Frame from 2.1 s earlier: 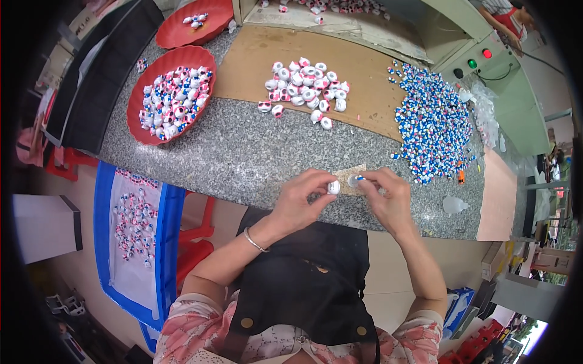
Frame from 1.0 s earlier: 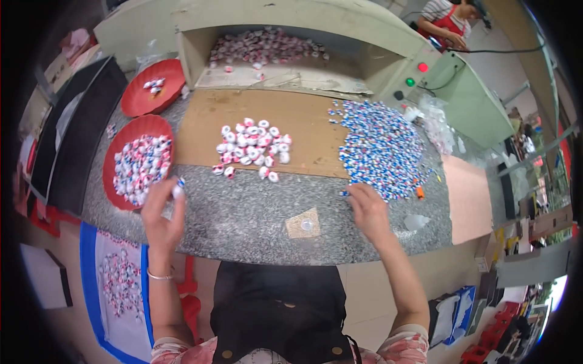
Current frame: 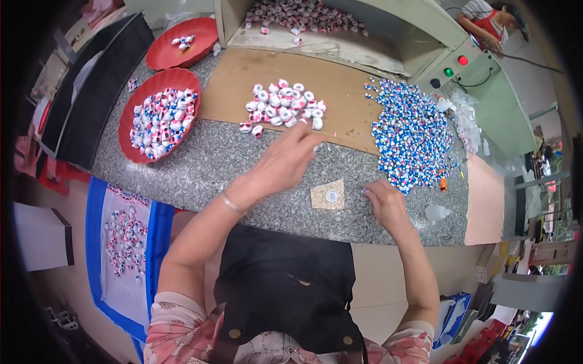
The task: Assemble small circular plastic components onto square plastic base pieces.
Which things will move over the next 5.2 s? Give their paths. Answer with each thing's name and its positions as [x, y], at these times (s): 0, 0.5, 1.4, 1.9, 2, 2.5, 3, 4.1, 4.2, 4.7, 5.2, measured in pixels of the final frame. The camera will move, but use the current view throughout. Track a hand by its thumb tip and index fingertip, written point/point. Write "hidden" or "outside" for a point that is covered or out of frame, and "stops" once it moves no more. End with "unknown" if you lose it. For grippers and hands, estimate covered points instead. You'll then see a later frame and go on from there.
white and pink toy head: [282, 189] [275, 212] [307, 200] [324, 205] [325, 211] [319, 216] [308, 206] hidden hidden hidden hidden
small blue toy body: [365, 190] [336, 197] [338, 193] [332, 204] [334, 209] [325, 215] [316, 208] hidden hidden hidden hidden
white and pink toy head: [289, 135] [289, 135] [289, 135] [289, 135] [289, 135] [289, 135] [289, 135] [287, 154] [287, 156] [301, 208] [295, 194]
left hand: [307, 157]/[319, 147] [279, 223]/[287, 203] [308, 211]/[314, 191] [319, 213]/[325, 195] [321, 216]/[328, 198] [315, 211]/[330, 211] [305, 206]/[317, 197] [291, 146]/[298, 132] [285, 164]/[288, 151] [294, 214]/[300, 197] [293, 206]/[296, 185]
right hand: [368, 194]/[367, 190] [344, 200]/[342, 196] [341, 198]/[342, 192] [336, 207]/[331, 203] [337, 212]/[333, 207] [327, 218]/[325, 211] [323, 211]/[320, 203] [376, 157]/[373, 149] [370, 177]/[369, 168] [367, 214]/[367, 208] [337, 199]/[337, 196]

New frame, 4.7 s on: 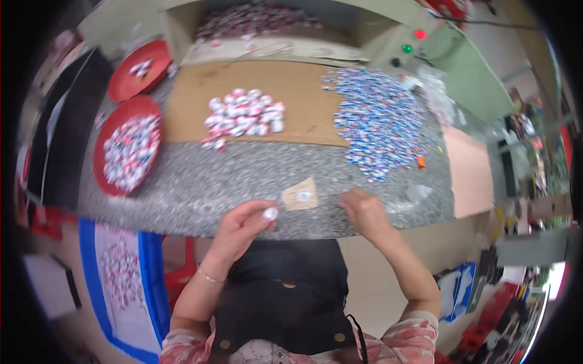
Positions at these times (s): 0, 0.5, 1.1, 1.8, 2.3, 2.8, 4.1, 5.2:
white and pink toy head: [271, 214] [260, 202] [287, 209] [269, 216] hidden hidden hidden hidden
small blue toy body: hidden [303, 194] [298, 204] [279, 215] hidden hidden hidden hidden
white and pink toy head: [220, 144] [220, 144] [220, 144] [220, 144] [220, 144] hidden [270, 212] [289, 216]
small blue toy body: hidden hidden hidden hidden hidden [343, 188] [306, 194] [298, 214]
left hand: [266, 221]/[269, 203] [264, 214]/[262, 192] [287, 217]/[289, 199] [267, 218]/[276, 208] [164, 171]/[155, 154] [227, 157]/[232, 142] [277, 221]/[278, 201] [290, 216]/[301, 212]
right hand: [343, 206]/[342, 200] [308, 198]/[307, 194] [303, 207]/[300, 202] [305, 213]/[299, 202] [356, 163]/[357, 159] [346, 191]/[344, 185] [309, 197]/[311, 195] [300, 220]/[297, 213]

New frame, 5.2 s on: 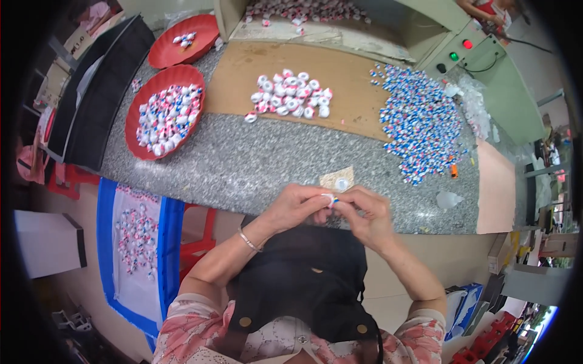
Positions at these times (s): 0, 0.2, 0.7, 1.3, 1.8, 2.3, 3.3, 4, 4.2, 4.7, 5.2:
white and pink toy head: [327, 199] [310, 193] hidden hidden hidden hidden hidden hidden hidden hidden hidden
small blue toy body: [335, 200] [319, 196] hidden hidden hidden hidden hidden hidden hidden hidden hidden
white and pink toy head: [251, 117] [251, 117] [251, 117] [260, 135] [292, 194] [304, 192] [328, 204] [199, 145] [165, 143] hidden hidden
small blue toy body: hidden hidden hidden [374, 180] [341, 182] [341, 182] [338, 203] [203, 138] hidden hidden hidden
left hand: [326, 201]/[337, 199] [309, 195]/[318, 187] [191, 137]/[185, 121] [263, 143]/[263, 130] [292, 200]/[302, 187] [304, 202]/[310, 185] [326, 209]/[335, 196] [201, 151]/[200, 136] [165, 147]/[160, 133] [173, 129]/[167, 118] [197, 102]/[193, 88]
right hand: [336, 206]/[334, 199] [333, 203]/[329, 196] [389, 152]/[387, 144] [375, 184]/[376, 176] [347, 185]/[346, 184] [348, 183]/[346, 181] [341, 207]/[337, 199] [402, 168]/[415, 152] [388, 162]/[408, 147] [394, 133]/[400, 116] [400, 192]/[400, 185]

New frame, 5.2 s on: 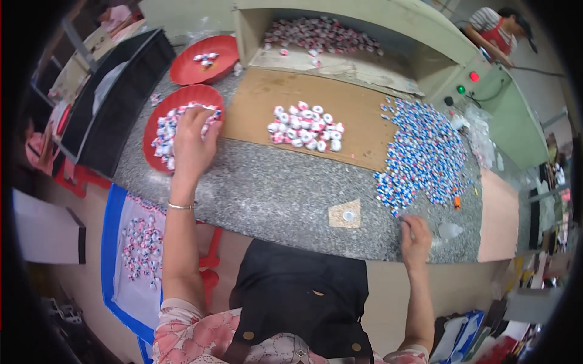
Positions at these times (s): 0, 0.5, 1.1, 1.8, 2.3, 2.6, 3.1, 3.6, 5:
white and pink toy head: [277, 137] [292, 169] [311, 209] [312, 221] [317, 223] [325, 217] [335, 235] [289, 201] hidden
small blue toy body: hidden [390, 214] [376, 225] [350, 213] [351, 213] [351, 212] [344, 236] [299, 201] hidden
white and pink toy head: hidden hidden [270, 136] [270, 136] [270, 136] [270, 136] [270, 136] [270, 136] [315, 225]
left hand: [217, 125]/[215, 110] [288, 134]/[288, 124] [312, 219]/[318, 199] [309, 227]/[315, 212] [316, 232]/[322, 216] [326, 227]/[328, 211] [334, 239]/[346, 231] [284, 204]/[292, 195] [310, 229]/[318, 217]
right hand: [405, 223]/[406, 217] [392, 217]/[393, 213] [377, 228]/[377, 222] [356, 216]/[355, 214] [355, 216]/[355, 215] [354, 218]/[354, 213] [346, 240]/[346, 235] [363, 218]/[362, 211] [380, 217]/[377, 210]

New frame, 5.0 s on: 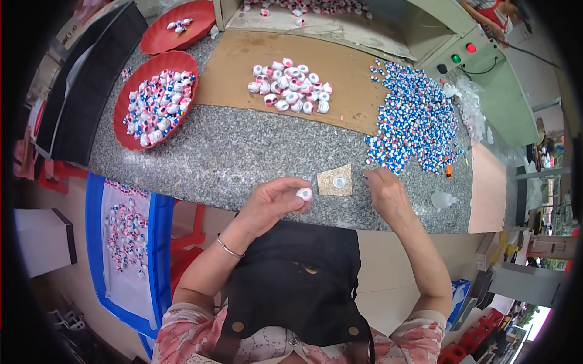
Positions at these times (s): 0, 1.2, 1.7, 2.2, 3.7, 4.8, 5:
white and pink toy head: [304, 194] [315, 183] [332, 206] [311, 196] hidden hidden hidden
small blue toy body: [366, 177] [342, 177] [342, 205] [319, 198] hidden hidden hidden
white and pink toy head: [271, 100] [271, 100] [271, 100] [271, 100] [287, 181] [318, 186] [328, 198]
small blue toy body: hidden hidden hidden hidden [364, 192] [342, 182] [338, 196]
left hand: [299, 198]/[307, 185] [316, 194]/[319, 176] [328, 211]/[343, 199] [307, 198]/[317, 189] [285, 191]/[289, 171] [316, 195]/[320, 180] [323, 203]/[331, 187]
right hand: [371, 183]/[368, 176] [346, 183]/[344, 177] [343, 209]/[342, 202] [333, 204]/[328, 193] [368, 197]/[366, 190] [345, 188]/[344, 180] [341, 200]/[337, 194]

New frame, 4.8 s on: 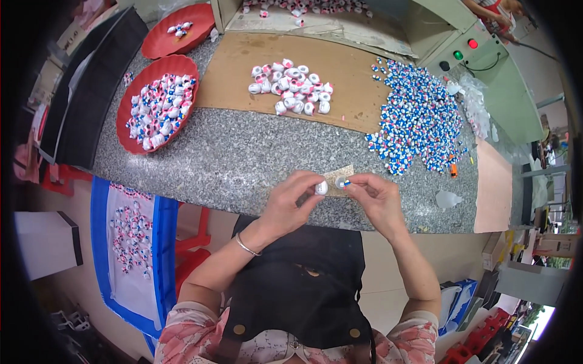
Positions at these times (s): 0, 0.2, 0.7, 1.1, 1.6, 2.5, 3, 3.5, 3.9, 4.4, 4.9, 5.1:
white and pink toy head: [321, 187] [331, 199] [318, 208] [152, 131] hidden hidden hidden hidden hidden hidden hidden hidden
small blue toy body: [345, 183] [341, 198] [326, 207] hidden hidden hidden hidden hidden hidden hidden hidden hidden
white and pink toy head: [254, 88] [254, 88] [254, 88] [254, 88] [268, 123] [300, 198] [297, 195] [303, 186] [315, 190] [333, 208] [313, 210] [230, 158]
small blue toy body: hidden hidden hidden hidden [375, 173] [367, 189] [368, 183] [344, 181] [343, 181] [343, 206] [321, 209] [239, 151]
left hand: [319, 196]/[322, 181] [326, 205]/[333, 188] [317, 207]/[329, 201] [165, 137]/[159, 121] [257, 94]/[255, 83] [298, 206]/[307, 187] [297, 206]/[303, 187] [305, 199]/[306, 177] [314, 200]/[317, 183] [327, 215]/[340, 196] [309, 209]/[322, 205] [231, 166]/[235, 147]
right hand: [348, 189]/[347, 181] [343, 201]/[340, 195] [328, 211]/[325, 203] [370, 150]/[370, 144] [376, 177]/[374, 169] [374, 195]/[369, 186] [371, 185]/[370, 180] [350, 183]/[348, 180] [348, 186]/[347, 182] [345, 208]/[344, 202] [325, 212]/[321, 203] [365, 154]/[362, 143]

